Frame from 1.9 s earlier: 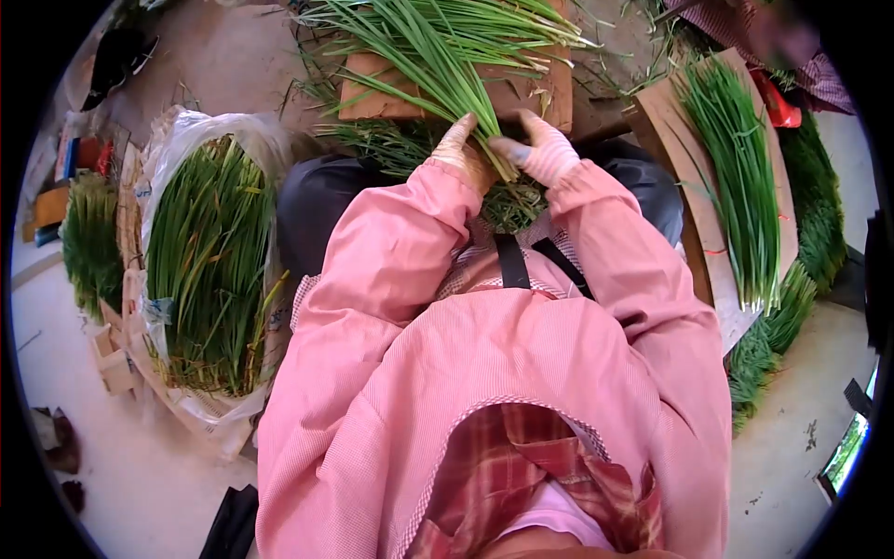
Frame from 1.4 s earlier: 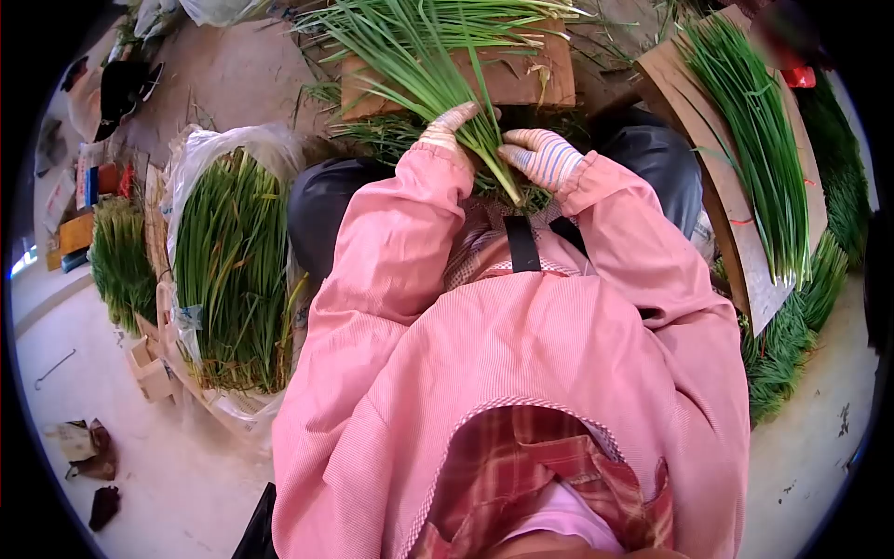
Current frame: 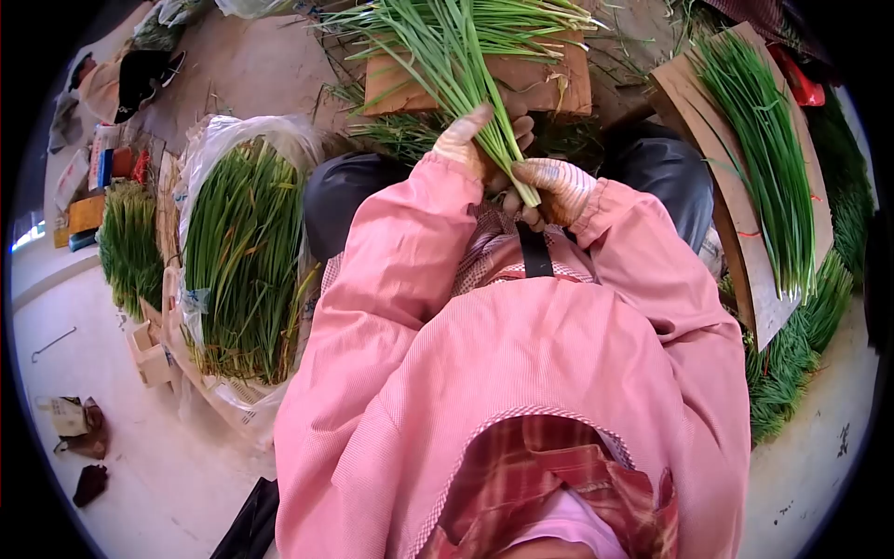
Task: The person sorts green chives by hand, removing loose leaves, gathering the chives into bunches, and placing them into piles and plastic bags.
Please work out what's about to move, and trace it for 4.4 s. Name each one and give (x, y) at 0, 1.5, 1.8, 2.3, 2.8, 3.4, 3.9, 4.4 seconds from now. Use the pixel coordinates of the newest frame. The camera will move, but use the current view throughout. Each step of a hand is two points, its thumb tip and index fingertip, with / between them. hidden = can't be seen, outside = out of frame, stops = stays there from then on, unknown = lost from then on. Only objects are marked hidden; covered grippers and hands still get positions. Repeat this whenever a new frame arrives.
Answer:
small bunch of cleaned chives: (458, 77) (333, 54) (305, 84) (353, 65) (370, 54) (345, 56) (388, 54) (391, 68)
left hand: (479, 103)/(503, 102) (371, 101)/(356, 88) (356, 68)/(388, 36) (406, 66)/(419, 56) (427, 52)/(435, 49) (430, 46)/(433, 42) (460, 64)/(465, 69) (459, 81)/(451, 95)
right hand: (518, 164)/(504, 186) (576, 12)/(578, 5) (552, 79)/(560, 77) (534, 102)/(528, 89) (501, 98)/(506, 90) outside (529, 64)/(529, 61) (498, 102)/(501, 108)

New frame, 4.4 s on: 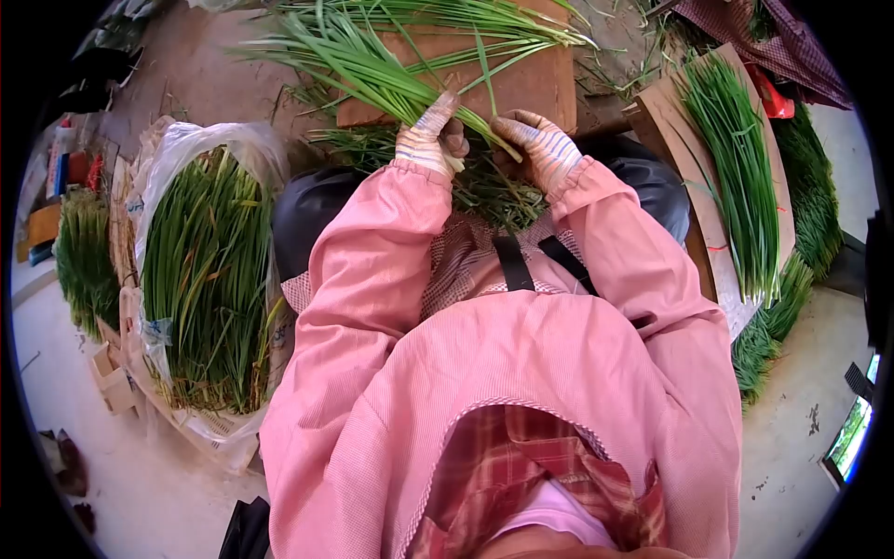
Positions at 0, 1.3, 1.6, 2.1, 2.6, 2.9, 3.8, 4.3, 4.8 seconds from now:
small bunch of cleaned chives: (377, 77) (402, 65) (243, 107) (290, 85) (277, 92) (328, 77) (277, 93) (276, 79) (261, 93)
left hand: (453, 97)/(442, 111) (478, 112)/(465, 114) (314, 82)/(314, 90) (381, 74)/(376, 43) (344, 70)/(369, 62) (425, 67)/(451, 57) (351, 55)/(347, 48) stops
right hand: (492, 122)/(491, 127) (481, 116)/(478, 115) (502, 183)/(506, 178) (557, 33)/(562, 28) unknown

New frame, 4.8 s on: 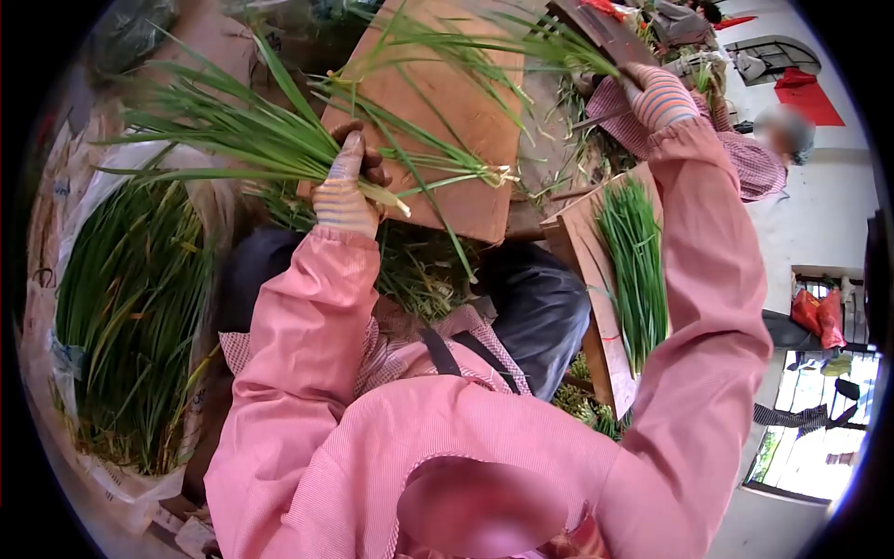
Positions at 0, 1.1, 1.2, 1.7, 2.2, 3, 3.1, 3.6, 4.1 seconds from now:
small bunch of cleaned chives: (258, 133) (293, 134) (296, 128) (239, 150) (259, 117) (493, 163) (542, 190) (593, 185) (554, 132)
left hand: (353, 138)/(352, 126) (391, 150)/(379, 141) (391, 151)/(385, 147) (361, 155)/(346, 140) (348, 142)/(328, 138) (453, 226)/(453, 219) (443, 225)/(443, 222) (394, 293)/(396, 279) (421, 297)/(429, 254)
right hand: (623, 70)/(620, 59) (495, 178)/(501, 154) (490, 181)/(494, 160) (493, 158)/(503, 131) (454, 57)/(474, 51) (434, 264)/(434, 218) (453, 227)/(456, 215) (641, 147)/(621, 135) (531, 124)/(528, 113)

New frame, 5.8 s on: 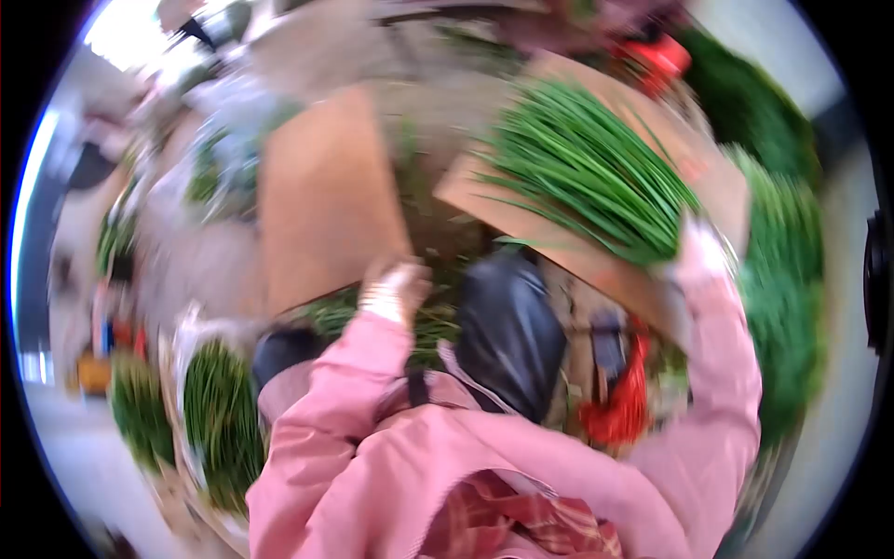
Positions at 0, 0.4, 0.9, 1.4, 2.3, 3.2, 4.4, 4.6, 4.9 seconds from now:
small bunch of cleaned chives: (608, 189) (600, 170) hidden hidden hidden hidden hidden hidden hidden
large bunch of untrimmed chives: hidden hidden hidden (202, 475) (200, 473) (207, 484) (220, 488) (227, 491) (230, 494)
clear plastic bag holding chives: (221, 412) (221, 412) (221, 412) (221, 412) (221, 412) (221, 412) (221, 412) (252, 444) (253, 436)
left hand: (399, 262)/(400, 261) (393, 286)/(385, 266) (290, 434)/(285, 422) (219, 466)/(211, 464) (216, 476)/(207, 482) (235, 478)/(226, 485) (247, 500)/(241, 502) (263, 530)/(265, 540) (261, 535)/(264, 545)
right hand: (663, 270)/(692, 202) (670, 261)/(697, 195) (313, 263)/(305, 243) (219, 408)/(217, 408) (198, 463)/(187, 455) (224, 478)/(205, 476) (227, 473)/(206, 473) (232, 472)/(209, 476) (231, 466)/(207, 477)

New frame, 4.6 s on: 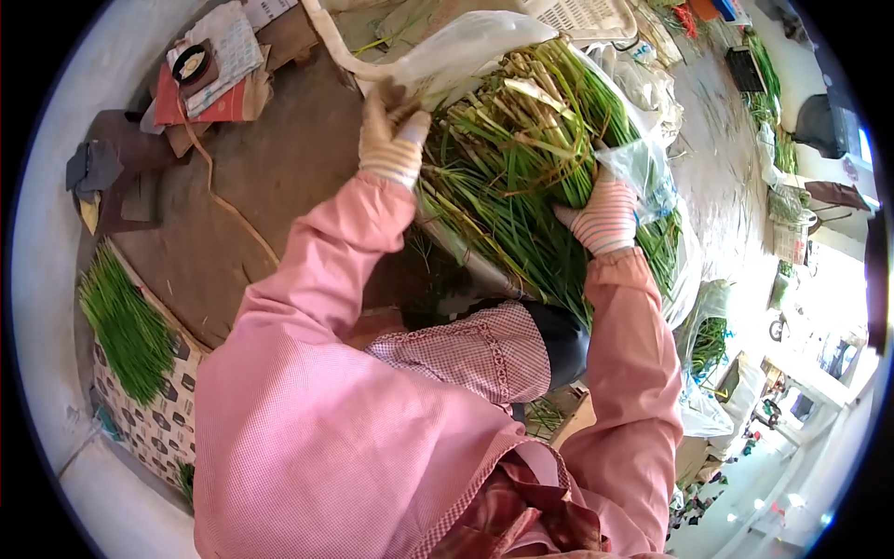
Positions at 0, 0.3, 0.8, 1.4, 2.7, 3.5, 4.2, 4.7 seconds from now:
large bunch of untrimmed chives: (559, 168) (550, 168) (561, 174) (594, 198) (590, 338) (576, 335) (535, 331) (546, 361)
left hand: (429, 119)/(404, 84) (429, 136)/(398, 92) (507, 243)/(511, 227) (511, 132)/(525, 122) (514, 371)/(523, 353) (573, 270)/(546, 280) (514, 370)/(496, 343) (427, 496)/(469, 420)
right hand: (562, 202)/(600, 139) (572, 228)/(605, 135) (578, 206)/(614, 148) (647, 225)/(620, 207) (580, 374)/(528, 306) (564, 374)/(543, 334) (512, 373)/(481, 328) (476, 492)/(494, 421)

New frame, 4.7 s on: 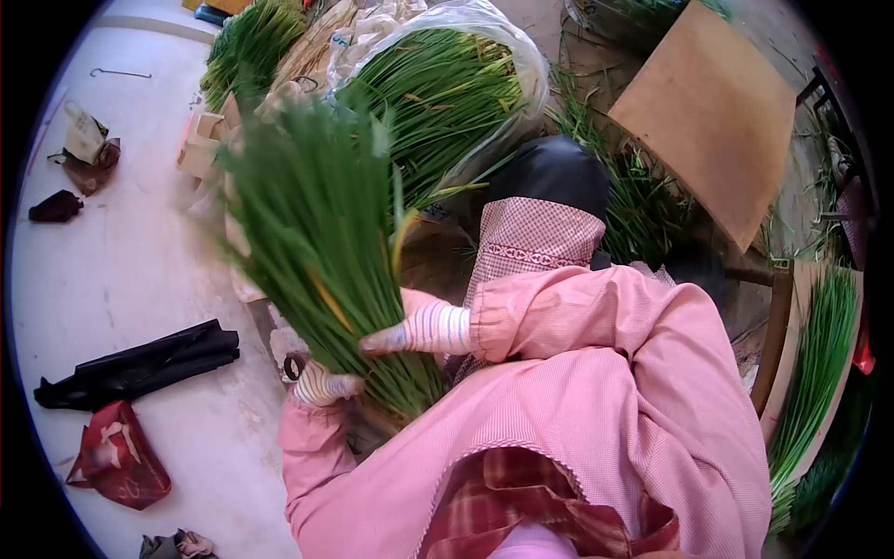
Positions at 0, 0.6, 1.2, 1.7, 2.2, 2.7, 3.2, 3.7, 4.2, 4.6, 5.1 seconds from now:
large bunch of untrimmed chives: (328, 252) hidden hidden hidden hidden hidden (799, 88) (792, 100) (816, 120) (805, 89) (823, 105)
left hand: (372, 381)/(370, 313) (761, 88)/(773, 43) unknown

